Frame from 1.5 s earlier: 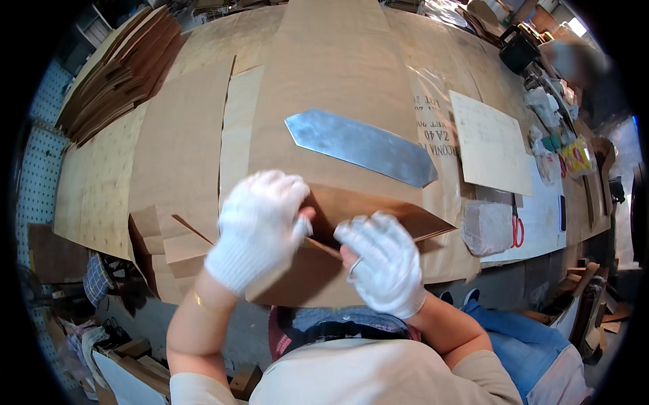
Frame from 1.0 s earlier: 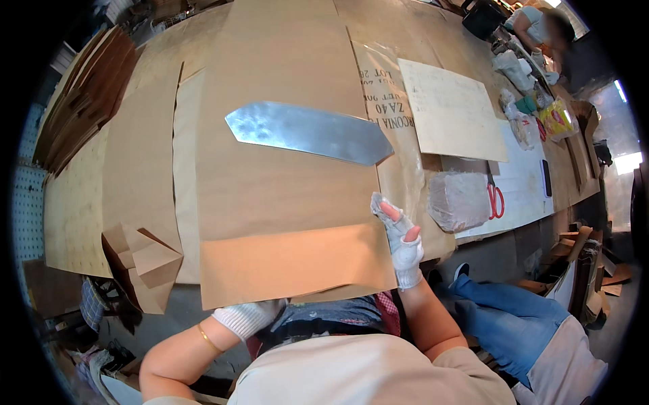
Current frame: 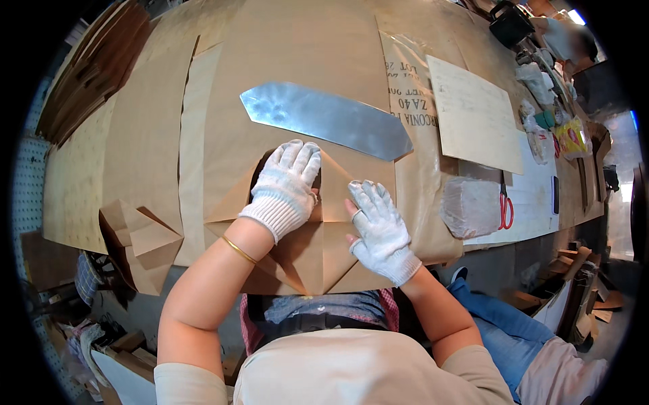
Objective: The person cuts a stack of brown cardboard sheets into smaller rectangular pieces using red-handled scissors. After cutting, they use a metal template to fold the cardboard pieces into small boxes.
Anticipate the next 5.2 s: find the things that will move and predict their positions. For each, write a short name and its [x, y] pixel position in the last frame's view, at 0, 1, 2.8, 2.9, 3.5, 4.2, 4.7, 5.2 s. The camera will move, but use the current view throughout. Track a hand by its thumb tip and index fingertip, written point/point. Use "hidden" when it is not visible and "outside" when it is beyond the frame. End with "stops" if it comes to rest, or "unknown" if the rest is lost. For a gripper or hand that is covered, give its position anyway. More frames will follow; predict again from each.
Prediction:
pointed metal template: [328, 119] [328, 119] [281, 224] [281, 223] [290, 218] [293, 223] [294, 221] [303, 196]
long brown paper bag: [299, 116] [267, 121] [278, 118] [278, 118] [282, 119] [293, 113] [293, 113] [295, 104]
left hand: [314, 187]/[312, 151] [212, 241]/[230, 200] [253, 266]/[236, 230] [261, 265]/[250, 233] [250, 262]/[243, 229] [247, 274]/[253, 239] [260, 249]/[257, 242] [265, 204]/[244, 168]
right hand: [353, 240]/[351, 202] [262, 248]/[248, 235] [334, 195]/[344, 193] [331, 193]/[342, 191] [308, 233]/[304, 198] [307, 243]/[307, 206] [359, 245]/[364, 237] [342, 211]/[371, 179]

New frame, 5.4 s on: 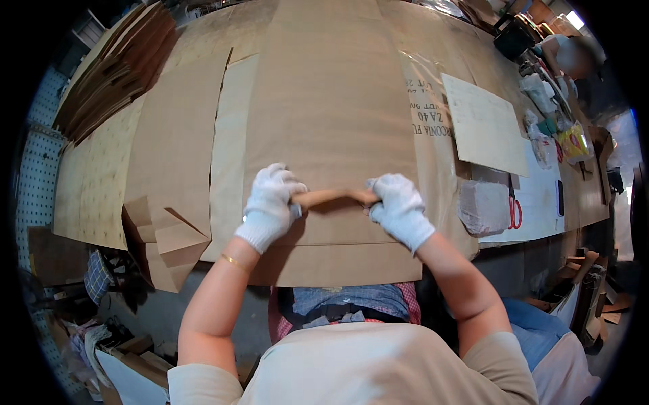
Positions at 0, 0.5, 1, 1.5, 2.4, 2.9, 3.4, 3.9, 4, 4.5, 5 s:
pointed metal template: [335, 202] [331, 215] [348, 154] [367, 125] stops
long brown paper bag: [332, 111] [327, 114] [332, 118] [248, 151] [171, 152] stops
long brown paper bag: hidden hidden hidden [297, 60] [297, 60] [332, 116] [333, 112] [319, 108] [316, 106] [303, 105] [315, 105]
left hand: [299, 215]/[299, 187] [329, 247]/[335, 206] [256, 221]/[250, 207] [170, 204]/[172, 193] [195, 233]/[193, 212] [273, 220]/[273, 194] [267, 220]/[271, 198] [245, 215]/[244, 221] [250, 204]/[247, 215] [254, 193]/[249, 205] [249, 197]/[237, 189]
right hand: [367, 212]/[376, 192] [364, 246]/[362, 202] [394, 165]/[405, 156] [356, 216]/[363, 211] [377, 217]/[388, 181] [418, 213]/[421, 203] [424, 216]/[420, 207] [413, 207]/[420, 210] [412, 200]/[421, 208] [417, 203]/[427, 208] [366, 209]/[372, 170]

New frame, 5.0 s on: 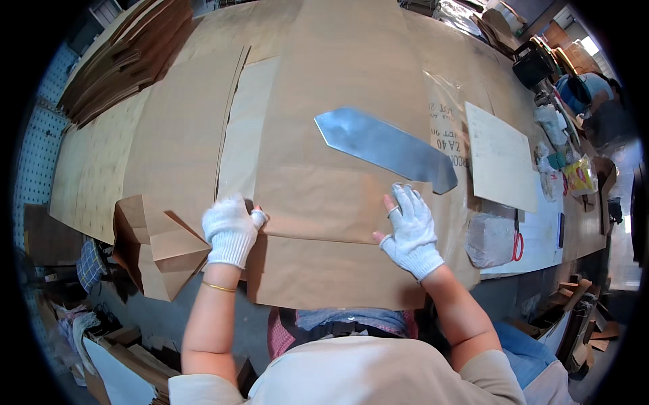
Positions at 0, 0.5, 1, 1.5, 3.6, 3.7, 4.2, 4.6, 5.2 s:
pointed metal template: [388, 147] [388, 147] [388, 147] [388, 147] [388, 147] [388, 147] [388, 147] [380, 143] [324, 243]
long brown paper bag: [345, 127] [350, 128] [368, 130] [372, 139] [352, 143] [347, 144] [341, 148] [345, 139] [321, 148]
left hand: [259, 209]/[248, 199] [293, 235]/[284, 189] [317, 204]/[311, 168] [311, 206]/[308, 175] [259, 237]/[274, 211] [278, 251]/[281, 213] [305, 261]/[299, 218] [335, 248]/[334, 199] [286, 280]/[274, 245]
right hand: [378, 235]/[389, 196] [393, 234]/[404, 197] [401, 256]/[412, 224] [358, 274]/[360, 256] [354, 235]/[369, 193] [355, 234]/[370, 192] [362, 226]/[377, 186] [410, 163]/[432, 144] [376, 225]/[386, 221]

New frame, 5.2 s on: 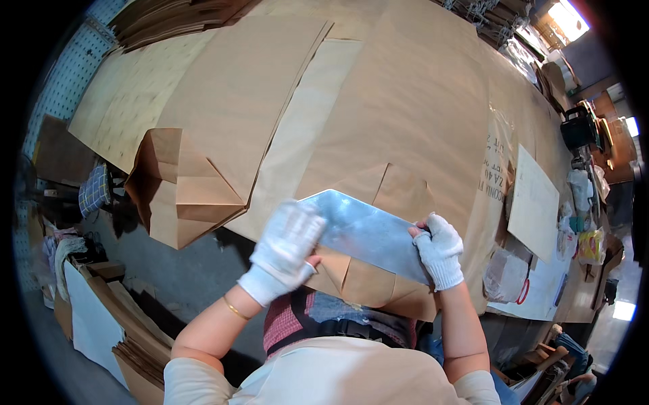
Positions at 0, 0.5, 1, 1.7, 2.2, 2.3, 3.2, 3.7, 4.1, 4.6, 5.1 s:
pointed metal template: [365, 233] [365, 231] [387, 237] [389, 240] [385, 237] [383, 237] [395, 222] [392, 233] [409, 234] [443, 161] [438, 169]
long brown paper bag: [406, 140] [407, 141] [420, 138] [418, 141] [423, 138] [418, 136] [420, 138] [418, 140] [428, 132] [402, 139] [233, 111]
left hand: [312, 260]/[313, 221] [320, 258]/[330, 226] [306, 255]/[329, 226] [305, 260]/[329, 229] [315, 266]/[338, 237] [317, 257]/[334, 237] [341, 223]/[344, 174] [345, 241]/[369, 215] [353, 220]/[357, 190] [294, 196]/[287, 190] [124, 138]/[127, 127]
right hand: [413, 230]/[423, 229] [409, 228]/[420, 222] [372, 263]/[392, 221] [373, 263]/[393, 222] [414, 258]/[412, 247] [416, 271]/[415, 260] [411, 255]/[440, 228] [402, 260]/[412, 233] [420, 258]/[442, 231] [462, 205]/[475, 193] [319, 194]/[320, 170]

